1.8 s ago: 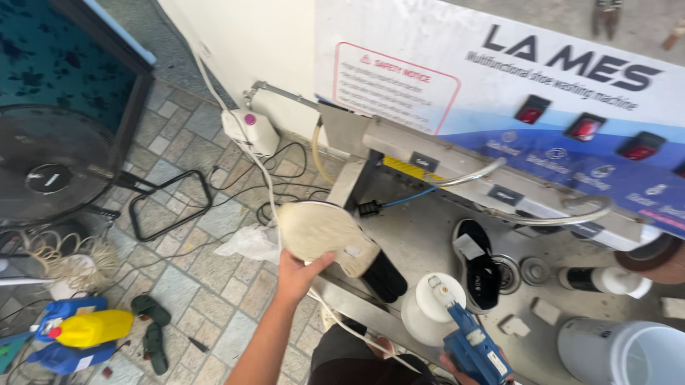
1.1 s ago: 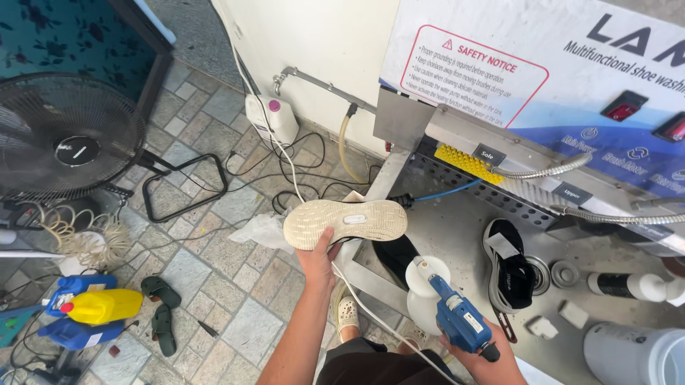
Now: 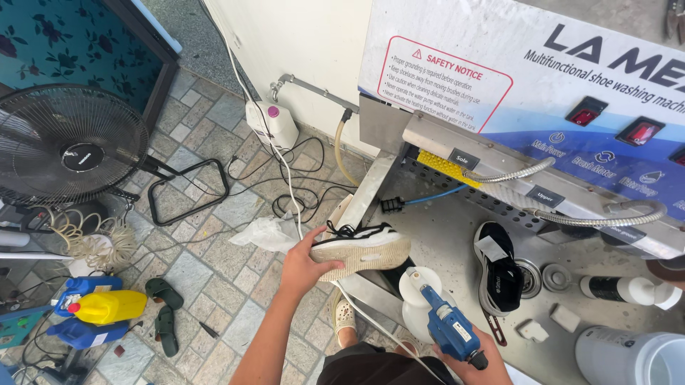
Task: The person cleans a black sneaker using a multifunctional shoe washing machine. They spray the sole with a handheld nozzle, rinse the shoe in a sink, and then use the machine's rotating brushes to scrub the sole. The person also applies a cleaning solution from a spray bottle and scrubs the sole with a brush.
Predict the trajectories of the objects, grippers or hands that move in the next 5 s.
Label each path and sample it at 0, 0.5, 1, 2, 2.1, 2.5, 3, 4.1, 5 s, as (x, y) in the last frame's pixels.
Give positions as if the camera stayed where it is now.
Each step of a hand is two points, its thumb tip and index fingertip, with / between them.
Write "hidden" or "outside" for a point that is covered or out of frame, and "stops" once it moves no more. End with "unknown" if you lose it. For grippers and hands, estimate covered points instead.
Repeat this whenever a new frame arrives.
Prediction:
black sneaker with white stripes: (359, 249) (342, 225) stops
blue spray gun with white bottle: (441, 315) (439, 307) (436, 305) (428, 301) (428, 301) (426, 298) (415, 301) (411, 299) (420, 282)
left hand: (346, 268)/(324, 225) (323, 250)/(299, 215) (322, 245)/(317, 203) (322, 243)/(314, 201) (322, 243)/(314, 201) (321, 244)/(313, 202) (322, 245)/(312, 202) (321, 245)/(310, 201) (327, 248)/(306, 202)
right hand: (434, 348)/(441, 322) (433, 343)/(439, 326) (431, 338)/(437, 322) (424, 334)/(429, 321) (423, 334)/(428, 323) (422, 332)/(429, 318) (411, 336)/(417, 320) (409, 334)/(420, 311) (414, 316)/(424, 303)

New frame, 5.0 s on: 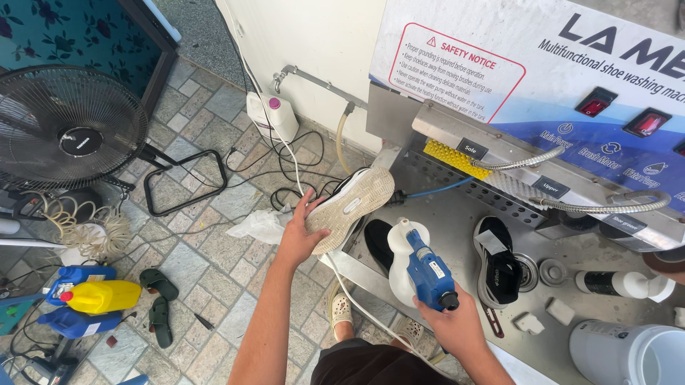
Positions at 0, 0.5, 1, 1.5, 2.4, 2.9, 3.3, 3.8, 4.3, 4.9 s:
blue spray gun with white bottle: (422, 266) (423, 256) (420, 251) (418, 251) (414, 262) (405, 270) (392, 276) (408, 272) (406, 275) (416, 274)
right hand: (416, 300)/(425, 287) (416, 289)/(425, 278) (413, 284)/(422, 276) (413, 284)/(421, 276) (411, 295)/(418, 283) (405, 305)/(415, 280) (394, 314)/(410, 285) (408, 305)/(417, 284) (406, 306)/(416, 285) (413, 307)/(423, 288)

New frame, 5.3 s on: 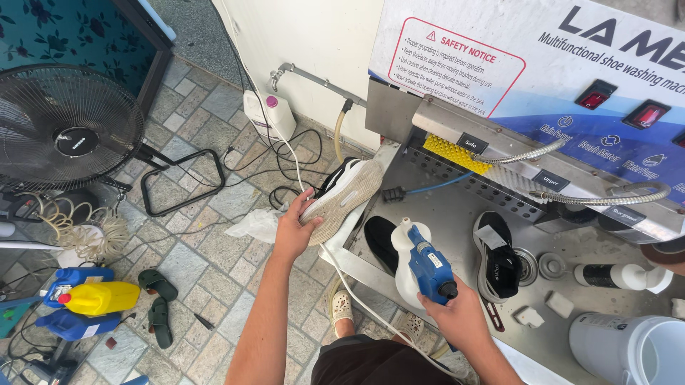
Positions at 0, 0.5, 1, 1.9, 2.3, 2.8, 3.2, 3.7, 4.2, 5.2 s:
blue spray gun with white bottle: (424, 265) (414, 267) (414, 265) (415, 264) (416, 261) (416, 270) (403, 283) (404, 277) (396, 283) (407, 287)
left hand: (322, 221)/(309, 189) (323, 221)/(310, 189) (323, 221)/(310, 189) (322, 222)/(310, 188) (322, 222)/(310, 189) (330, 208)/(311, 180) (329, 206)/(311, 180) (327, 219)/(311, 182) (326, 222)/(310, 183) (321, 221)/(311, 177)
right hand: (420, 297)/(430, 282) (412, 300)/(421, 281) (412, 297)/(424, 279) (411, 295)/(417, 287) (410, 294)/(417, 285) (413, 304)/(420, 290) (407, 319)/(412, 288) (403, 312)/(408, 290) (400, 319)/(406, 286) (406, 322)/(410, 299)

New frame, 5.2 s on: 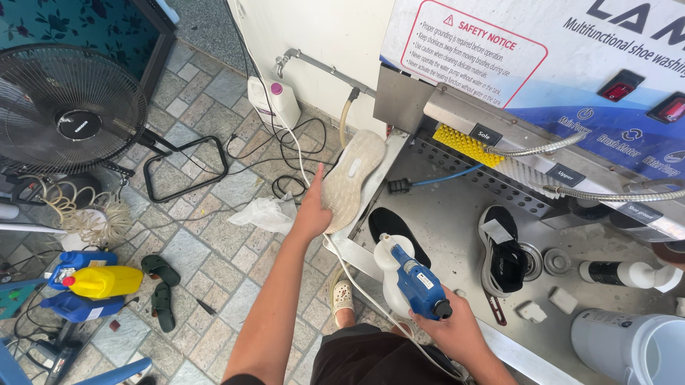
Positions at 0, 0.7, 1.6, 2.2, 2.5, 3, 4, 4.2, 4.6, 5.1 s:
black sneaker with white stripes: (352, 180) (325, 177) (334, 179) (337, 177) (338, 175) (317, 180) (322, 183) (323, 184) (325, 185) (300, 201)
blue spray gun with white bottle: (412, 280) (418, 281) (420, 277) (423, 273) (420, 271) (400, 268) (393, 256) (394, 255) (398, 250) (373, 227)
left hand: (326, 212)/(316, 166) (336, 196)/(334, 185) (346, 200)/(342, 191) (349, 206)/(342, 188) (351, 209)/(342, 184) (327, 227)/(315, 195) (319, 237)/(302, 190) (318, 237)/(301, 188) (316, 238)/(301, 189) (298, 251)/(287, 211)
right hand: (410, 315)/(415, 292) (419, 320)/(424, 292) (419, 314)/(427, 285) (421, 307)/(428, 283) (418, 305)/(425, 283) (401, 305)/(405, 285) (387, 288)/(396, 275) (389, 289)/(396, 276) (391, 286)/(399, 277) (372, 266)/(378, 257)

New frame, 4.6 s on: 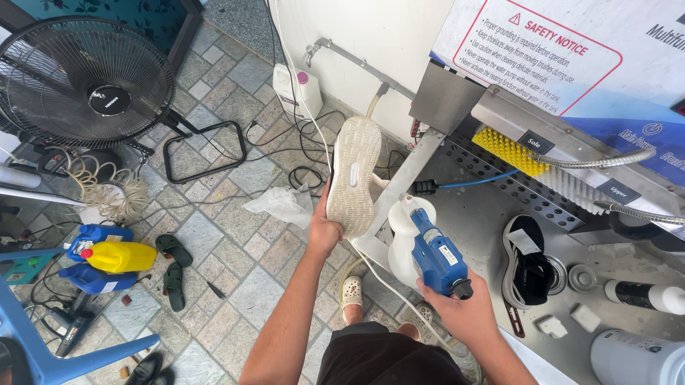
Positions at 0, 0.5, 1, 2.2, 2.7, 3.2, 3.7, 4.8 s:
black sneaker with white stripes: (353, 176) (325, 190) (284, 206) (450, 226) outside outside outside outside
blue spray gun with white bottle: (428, 249) (402, 223) (442, 8) outside hidden hidden hidden hidden
left hand: (339, 230)/(329, 179) (319, 241)/(310, 200) (286, 268)/(280, 222) (387, 236)/(422, 209) (485, 303)/(536, 346) outside outside outside
right hand: (419, 284)/(427, 276) (399, 263)/(405, 254) (410, 48)/(435, 33) outside outside outside outside outside

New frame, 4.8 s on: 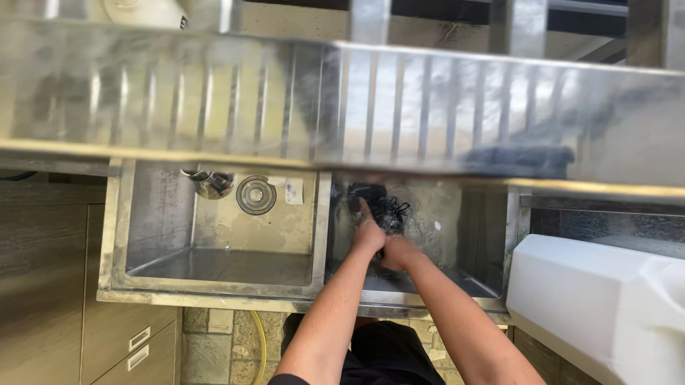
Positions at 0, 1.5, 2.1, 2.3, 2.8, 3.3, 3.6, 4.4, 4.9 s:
black sneaker with white stripes: (380, 214) (416, 239) (431, 262) (425, 255) (430, 275) (484, 275) (540, 295) hidden hidden
black sneaker with white stripes and tag: (17, 205) (17, 205) (17, 205) (17, 205) (17, 205) (17, 205) (17, 205) (17, 205) (30, 175)
left hand: (379, 231)/(359, 201) (394, 229)/(389, 208) (418, 267)/(408, 260) (414, 273)/(405, 268) (415, 295)/(405, 291) (475, 306)/(464, 299) (504, 333)/(490, 313) (95, 284)/(97, 284) outside
right hand: (381, 260)/(379, 243) (437, 235)/(429, 229) (438, 276)/(457, 250) (425, 274)/(442, 249) (438, 302)/(455, 268) (481, 303)/(502, 302) (541, 315)/(560, 299) (187, 190)/(178, 175) (131, 184)/(132, 168)

